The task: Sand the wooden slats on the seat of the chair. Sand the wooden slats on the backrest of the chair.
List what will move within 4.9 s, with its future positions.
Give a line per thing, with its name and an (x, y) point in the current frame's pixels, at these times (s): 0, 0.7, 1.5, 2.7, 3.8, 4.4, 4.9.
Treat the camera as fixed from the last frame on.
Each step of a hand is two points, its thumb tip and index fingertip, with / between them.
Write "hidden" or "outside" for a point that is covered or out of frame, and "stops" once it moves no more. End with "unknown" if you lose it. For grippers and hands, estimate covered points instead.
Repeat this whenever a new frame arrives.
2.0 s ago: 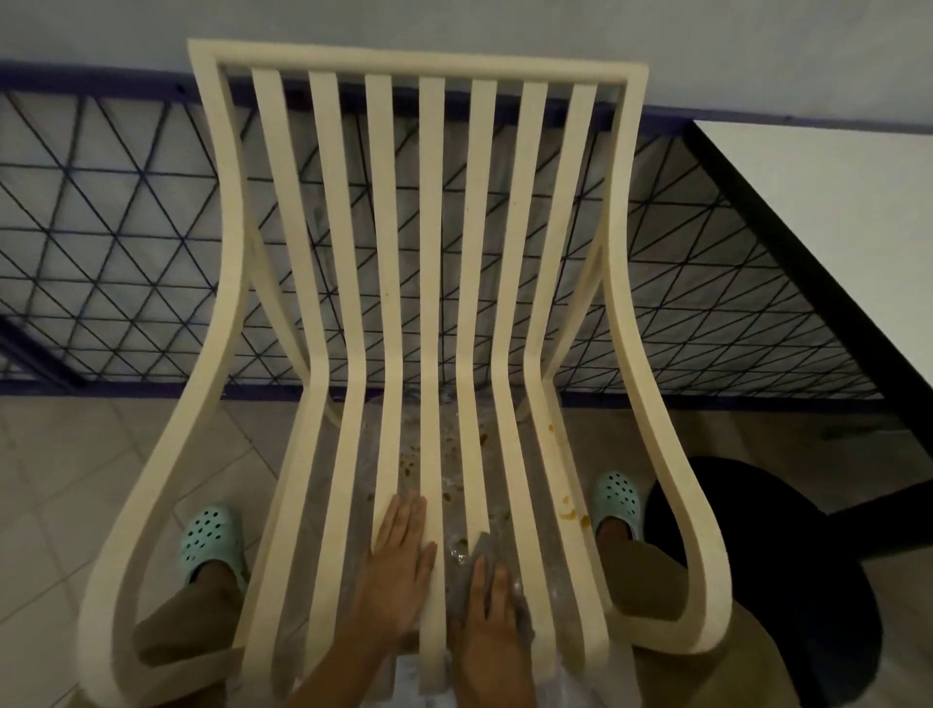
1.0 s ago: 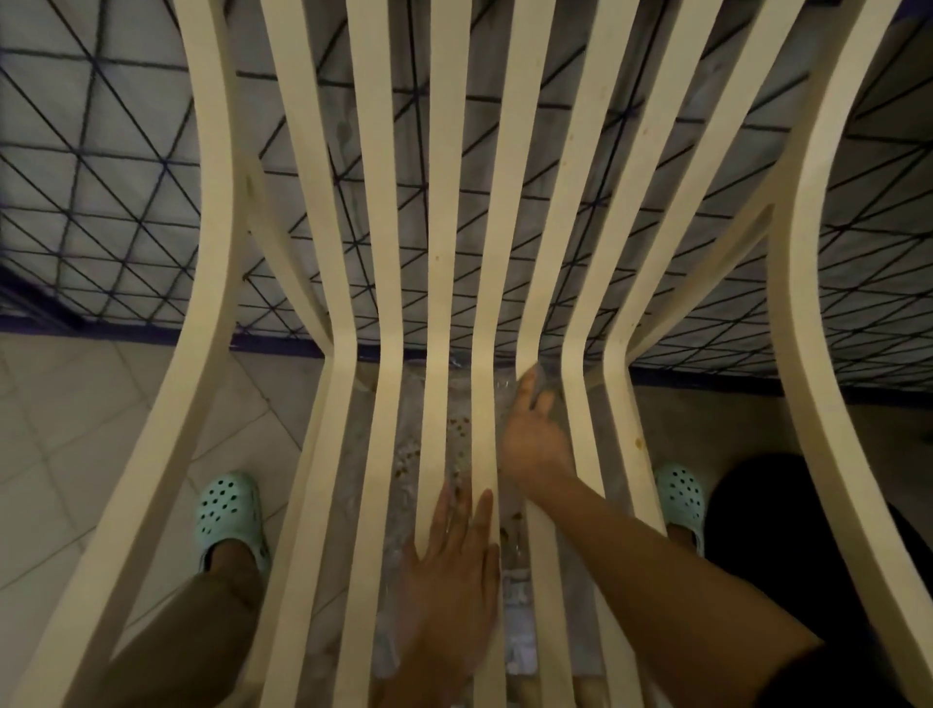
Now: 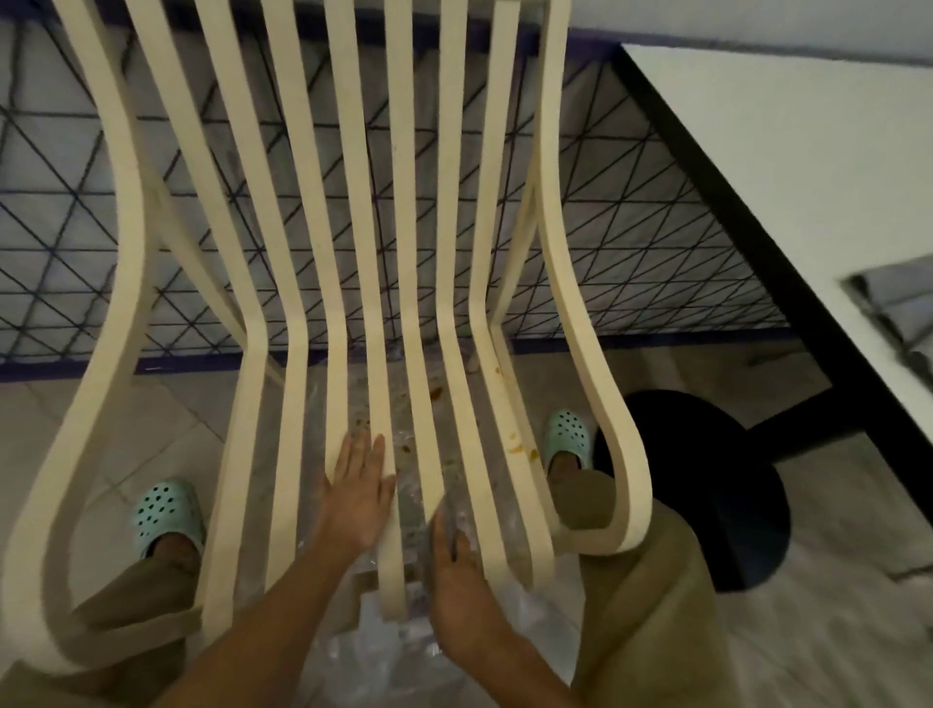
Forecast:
small gray sanding cloth: (446, 537) (522, 484) (485, 336) (537, 504) (413, 519) (376, 540) (351, 558)
left hand: (389, 469)/(375, 432) (462, 483)/(460, 441) (447, 425)/(452, 385) (450, 535)/(450, 484) (408, 549)/(398, 518) (331, 503)/(335, 490) (348, 540)/(338, 501)
right hand: (439, 580)/(446, 506) (505, 509)/(534, 455) (479, 365)/(489, 317) (524, 546)/(537, 485) (434, 489)/(409, 461) (423, 528)/(415, 486) (372, 536)/(359, 526)

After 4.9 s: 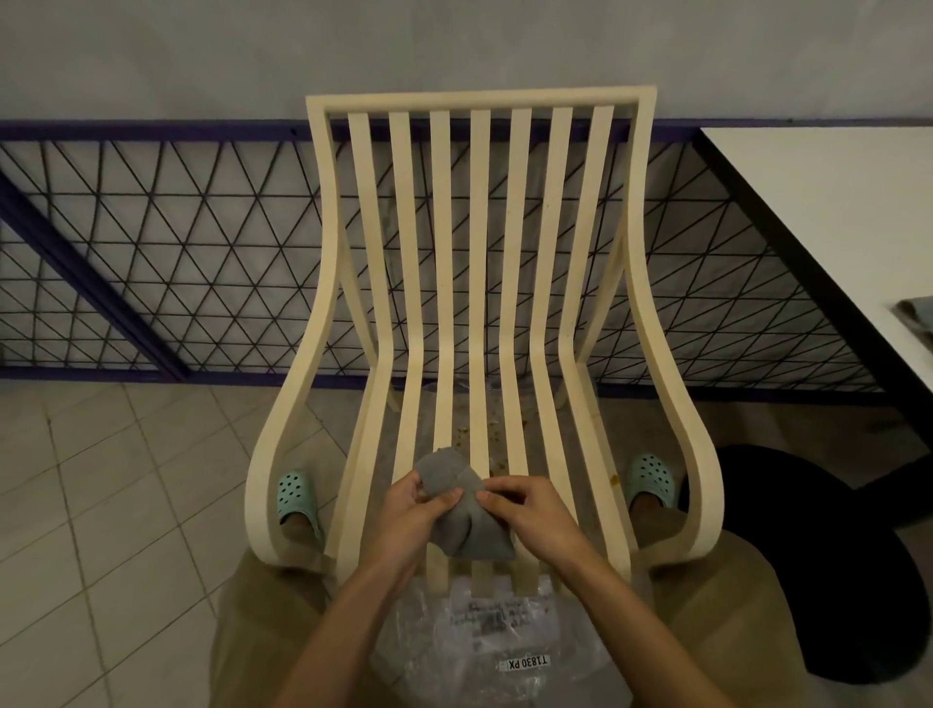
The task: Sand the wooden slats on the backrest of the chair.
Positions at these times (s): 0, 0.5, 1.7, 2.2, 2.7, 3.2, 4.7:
small gray sanding cloth: (462, 507) (464, 517) (463, 314) (444, 165) (449, 266) (420, 139) (445, 283)
left hand: (461, 492)/(454, 464) (456, 497)/(452, 471) (441, 298)/(451, 281) (380, 158)/(378, 143) (375, 165)/(400, 176) (369, 170)/(401, 182) (398, 223)/(409, 203)
right hand: (479, 490)/(469, 484) (500, 512)/(491, 490) (470, 311)/(460, 306) (445, 201)/(423, 167) (467, 280)/(436, 272) (431, 159)/(397, 145) (455, 291)/(434, 288)

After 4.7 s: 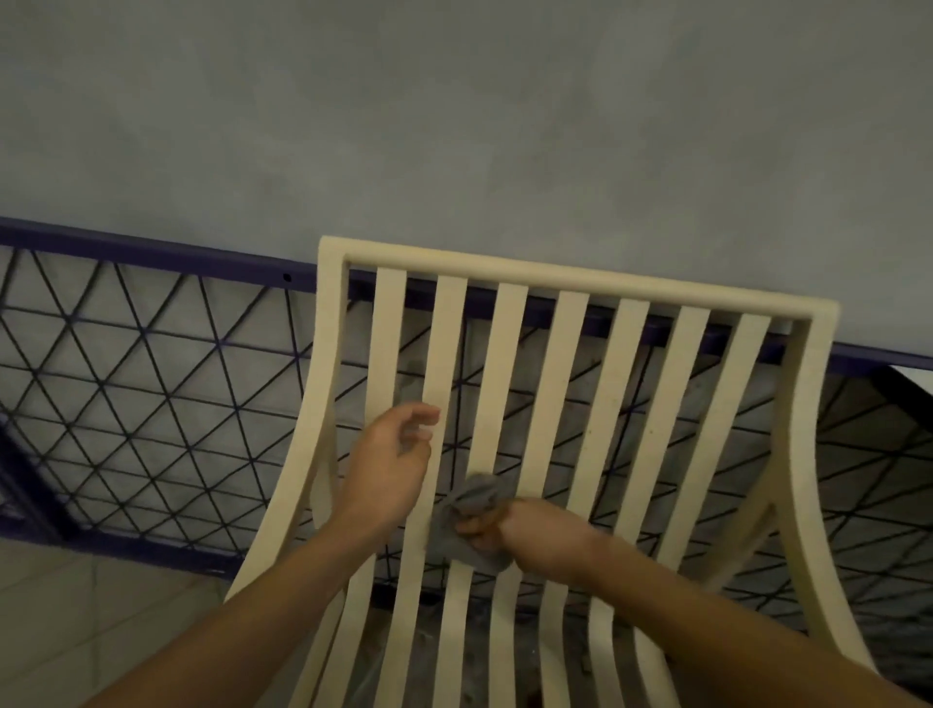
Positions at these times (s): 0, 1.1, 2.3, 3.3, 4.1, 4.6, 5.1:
small gray sanding cloth: (472, 523) (550, 417) (568, 464) (565, 558) (599, 540) (609, 541) (726, 407)
left hand: (417, 438)/(442, 409) (547, 309)/(539, 254) (548, 301)/(538, 251) (549, 293)/(540, 253) (553, 297)/(536, 254) (552, 301)/(546, 254) (611, 328)/(624, 259)
right hand: (488, 541)/(452, 526) (583, 437)/(533, 425) (610, 476)/(557, 462) (591, 582)/(556, 563) (621, 564)/(597, 543) (654, 534)/(617, 521) (735, 401)/(729, 398)

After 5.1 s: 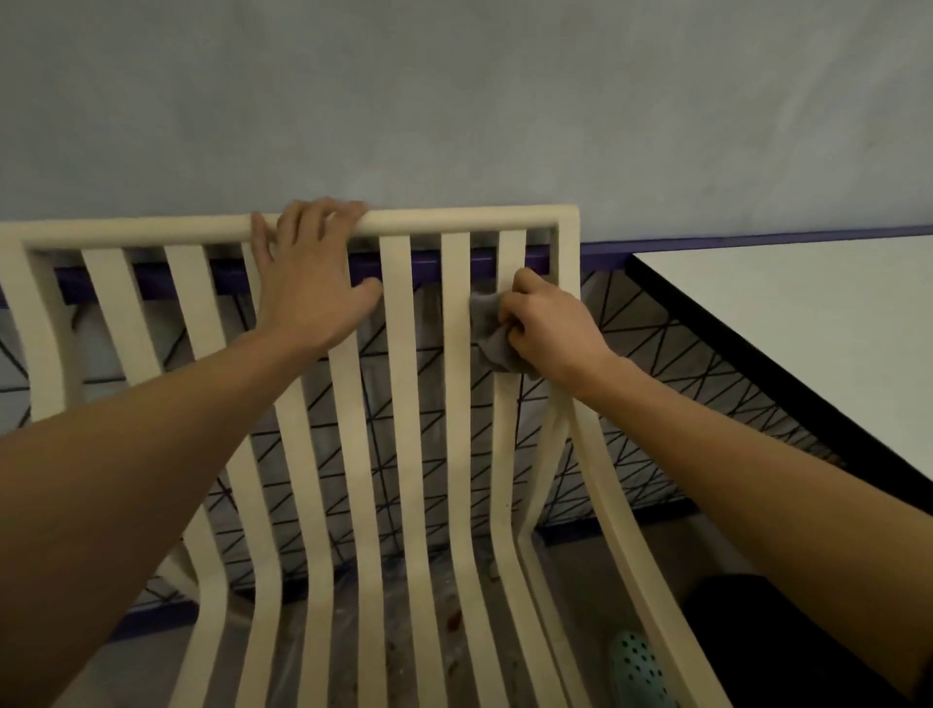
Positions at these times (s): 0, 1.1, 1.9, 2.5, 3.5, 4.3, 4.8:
small gray sanding cloth: (499, 330) (493, 567) outside outside outside outside outside
left hand: (370, 281)/(362, 205) (370, 288)/(351, 215) outside/(438, 654) outside outside outside outside
right hand: (503, 323)/(501, 321) (501, 548)/(504, 557) outside outside outside outside outside

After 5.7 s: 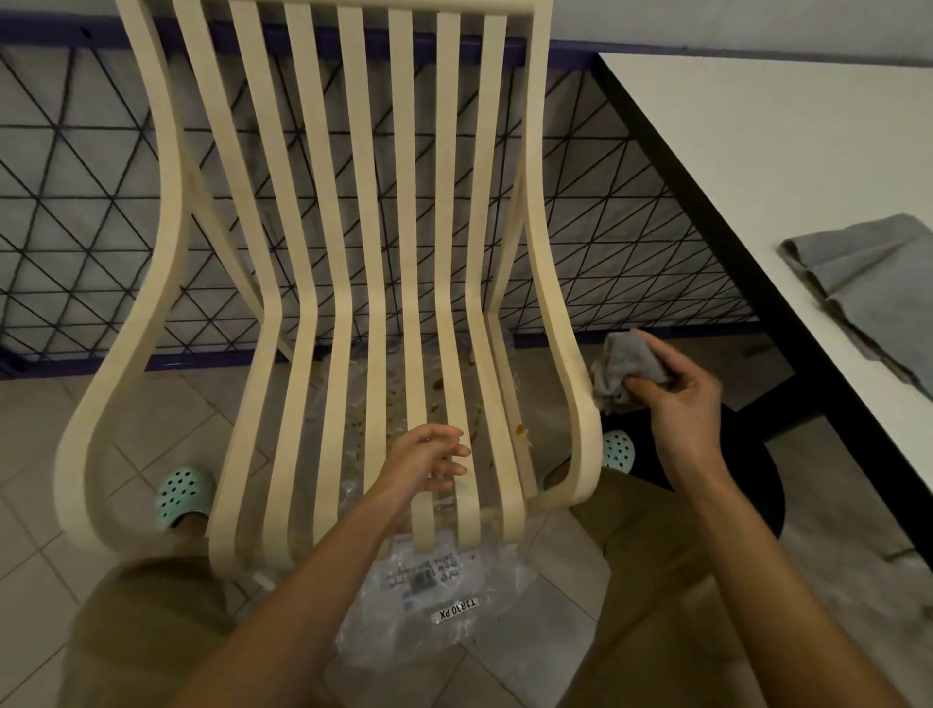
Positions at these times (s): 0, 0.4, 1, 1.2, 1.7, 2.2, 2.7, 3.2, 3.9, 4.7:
small gray sanding cloth: (627, 366) (577, 436) (539, 489) (531, 480) (531, 466) (529, 459) (522, 440) (529, 468) (508, 393) (499, 326)
left hand: (457, 435)/(464, 435) (469, 413)/(474, 408) (458, 397)/(462, 373) (457, 397)/(460, 375) (457, 397)/(460, 374) (456, 395)/(460, 374) (456, 397)/(459, 375) (457, 394)/(462, 374) (466, 359)/(461, 333) (469, 351)/(465, 327)

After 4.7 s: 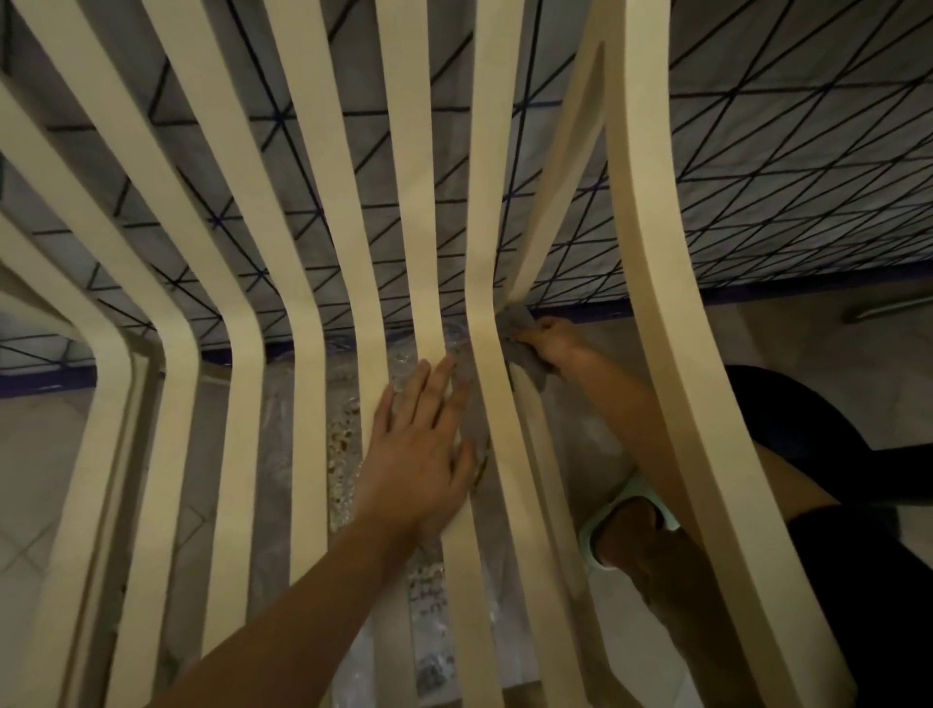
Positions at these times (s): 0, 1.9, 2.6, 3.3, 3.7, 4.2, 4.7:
small gray sanding cloth: (519, 339) (562, 535) (516, 338) hidden hidden hidden outside
left hand: (475, 431)/(464, 372) (469, 432)/(450, 365) (466, 429)/(445, 358) (468, 426)/(445, 363) (359, 639)/(369, 587) outside outside
right hand: (514, 331)/(522, 336) (550, 520)/(546, 522) (501, 328)/(492, 339) unknown

